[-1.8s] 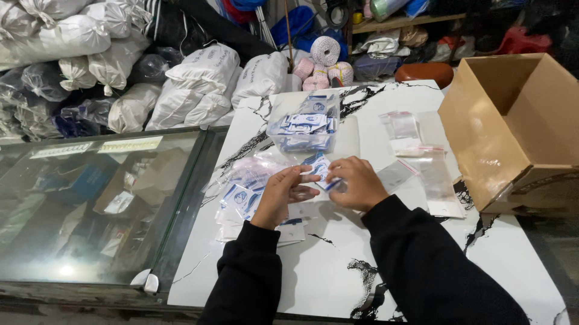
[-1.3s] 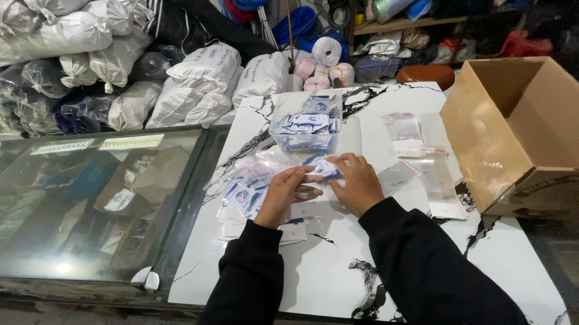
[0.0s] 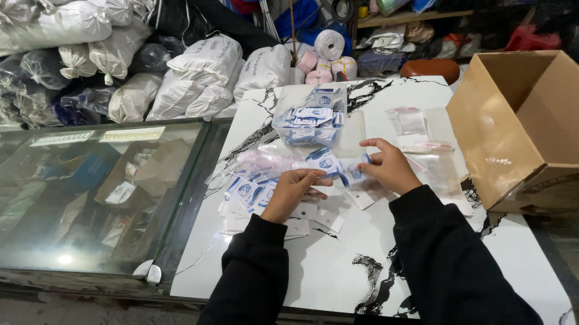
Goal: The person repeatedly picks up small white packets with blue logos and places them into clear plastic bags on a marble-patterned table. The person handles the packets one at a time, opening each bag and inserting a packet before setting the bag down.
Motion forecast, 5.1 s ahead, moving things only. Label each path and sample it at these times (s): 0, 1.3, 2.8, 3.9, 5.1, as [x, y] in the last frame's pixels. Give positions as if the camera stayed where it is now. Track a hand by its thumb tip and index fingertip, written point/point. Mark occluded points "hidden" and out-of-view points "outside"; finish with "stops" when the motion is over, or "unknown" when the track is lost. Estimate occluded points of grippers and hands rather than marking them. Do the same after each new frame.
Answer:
white packet with blue logo: [354, 171] [346, 162] [334, 185] [331, 192] [329, 198]
left hand: [316, 174]/[327, 173] [330, 187]/[336, 187] [335, 187]/[338, 188] [332, 188]/[334, 187] [329, 184]/[331, 186]
right hand: [363, 170]/[361, 148] [358, 157]/[356, 142] [343, 172]/[341, 164] [342, 166]/[341, 164] [343, 168]/[346, 167]

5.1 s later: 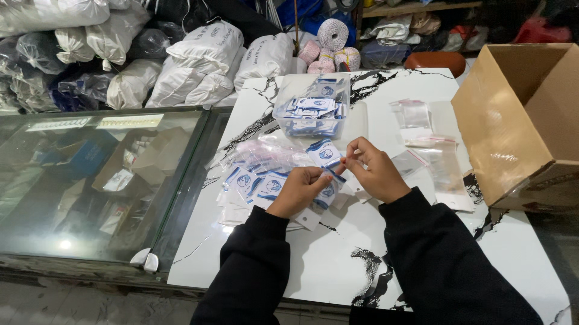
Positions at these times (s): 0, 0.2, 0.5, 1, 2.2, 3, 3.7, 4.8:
white packet with blue logo: [327, 190] [326, 193] [327, 194] [320, 189] [294, 196] hidden hidden hidden
clear plastic bag with white header: [320, 200] [321, 200] [321, 202] [315, 199] [292, 208] hidden hidden hidden
white packet with blue logo: hidden hidden hidden [324, 152] [324, 152] [340, 151] [341, 153] [336, 170]
clear plastic bag with white header: hidden hidden hidden hidden [313, 194] [311, 198] [303, 205] [304, 203]
left hand: [328, 176]/[330, 178] [329, 178]/[331, 177] [331, 181]/[334, 177] [329, 181]/[334, 165] [309, 157]/[313, 156] [315, 166]/[316, 163] [325, 175]/[326, 170] [327, 179]/[327, 179]
right hand: [343, 160]/[346, 158] [344, 158]/[345, 156] [345, 159]/[344, 156] [343, 156]/[351, 144] [325, 180]/[322, 161] [353, 149]/[350, 146] [355, 150]/[358, 135] [347, 163]/[344, 148]

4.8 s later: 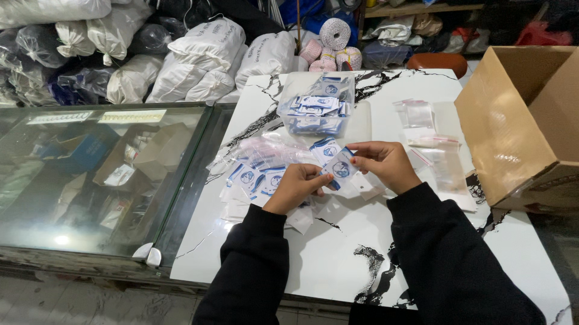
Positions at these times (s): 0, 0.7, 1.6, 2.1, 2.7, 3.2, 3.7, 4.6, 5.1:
white packet with blue logo: [340, 169] [327, 177] [330, 185] [330, 186] [328, 187] [328, 186] [326, 189] [327, 185] [299, 167]
clear plastic bag with white header: [308, 201] [312, 199] [318, 202] [318, 203] [319, 201] [320, 196] [321, 197] [321, 195] [300, 183]
left hand: [332, 177]/[331, 177] [331, 173]/[329, 173] [332, 183]/[332, 176] [331, 184]/[331, 176] [333, 181]/[333, 173] [333, 185]/[332, 174] [331, 184]/[332, 174] [339, 192]/[343, 187] [306, 158]/[302, 141]
right hand: [352, 162]/[349, 146] [341, 166]/[340, 162] [338, 171]/[341, 149] [340, 166]/[339, 162] [340, 169]/[340, 162] [345, 162]/[342, 157] [343, 161]/[342, 156] [348, 158]/[347, 155] [382, 154]/[385, 147]

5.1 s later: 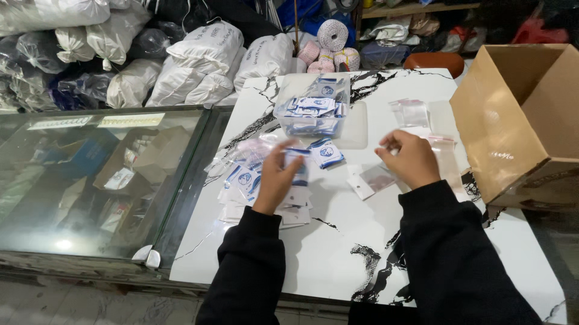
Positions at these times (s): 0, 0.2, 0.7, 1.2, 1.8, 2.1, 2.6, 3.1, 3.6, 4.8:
white packet with blue logo: [297, 168] [295, 191] [295, 191] hidden hidden hidden hidden hidden hidden hidden
clear plastic bag with white header: [297, 183] [296, 208] [296, 208] [296, 208] [296, 208] [296, 208] [296, 208] hidden hidden hidden
white packet with blue logo: [327, 153] [327, 153] [327, 153] [327, 153] [327, 154] [340, 147] [341, 145] [356, 135] [354, 138] [344, 150]
clear plastic bag with white header: [373, 180] [374, 178] [372, 178] [321, 194] [321, 188] [321, 187] [323, 187] [320, 198] [316, 194] [307, 197]
left hand: [303, 158]/[299, 142] [272, 161]/[253, 142] [288, 155]/[280, 135] [315, 163]/[322, 162] [309, 161]/[312, 155] [317, 167]/[317, 159] [321, 170]/[323, 162] [312, 165]/[318, 152] [318, 166]/[319, 158] [325, 172]/[324, 167]
right hand: [379, 153]/[382, 147] [388, 179]/[393, 177] [382, 169]/[386, 168] [325, 188]/[320, 175] [349, 160]/[339, 158] [355, 152]/[350, 149] [353, 152]/[353, 133] [360, 146]/[362, 139] [363, 144]/[361, 138] [356, 148]/[361, 132]

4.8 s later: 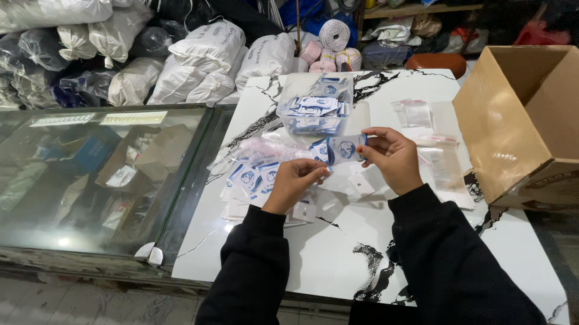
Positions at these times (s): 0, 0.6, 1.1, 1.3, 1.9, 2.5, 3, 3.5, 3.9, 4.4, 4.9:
white packet with blue logo: [346, 149] [347, 159] [346, 166] [343, 168] [328, 177] [325, 178] stops
left hand: [327, 172]/[327, 166] [329, 174]/[330, 170] [332, 180]/[335, 181] [332, 180]/[334, 184] [328, 172]/[328, 173] [334, 187]/[330, 183] [335, 189]/[331, 183] [335, 188]/[332, 187] [334, 187]/[333, 186] [334, 187]/[332, 186] [336, 182]/[330, 187]
right hand: [359, 147]/[364, 131] [361, 148]/[358, 135] [353, 154]/[352, 140] [350, 156]/[350, 145] [337, 170]/[338, 161] [339, 164]/[340, 157] [343, 159]/[342, 158] [341, 160]/[342, 159] [343, 160]/[342, 160] [343, 160]/[342, 159] [338, 169]/[338, 164]

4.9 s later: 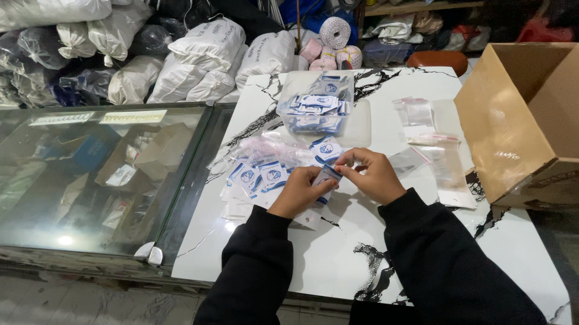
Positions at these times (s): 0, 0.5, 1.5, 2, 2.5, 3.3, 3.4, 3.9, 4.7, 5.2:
white packet with blue logo: [326, 181] [322, 188] [314, 173] [312, 170] hidden hidden hidden hidden hidden hidden
clear plastic bag with white header: [317, 199] [316, 198] [306, 186] [305, 178] hidden hidden hidden hidden hidden hidden
white packet with blue logo: hidden hidden [327, 149] [327, 149] [327, 149] [321, 151] [322, 151] [352, 143] [348, 163] [346, 162]
clear plastic bag with white header: hidden hidden [375, 178] [375, 176] [321, 190] [310, 187] [310, 189] [314, 194] [308, 209] [307, 211]
left hand: [336, 182]/[330, 186] [337, 180]/[334, 177] [316, 167]/[315, 156] [282, 160]/[262, 137] [321, 158]/[330, 169] [296, 151]/[308, 149] [298, 152]/[310, 149] [316, 163]/[320, 159] [331, 184]/[334, 184] [331, 183]/[335, 186]
right hand: [338, 168]/[338, 163] [337, 167]/[335, 165] [374, 148]/[376, 143] [389, 171]/[395, 169] [326, 188]/[324, 169] [327, 174]/[324, 173] [330, 165]/[324, 163] [360, 144]/[367, 130] [350, 154]/[348, 148] [353, 159]/[351, 147]

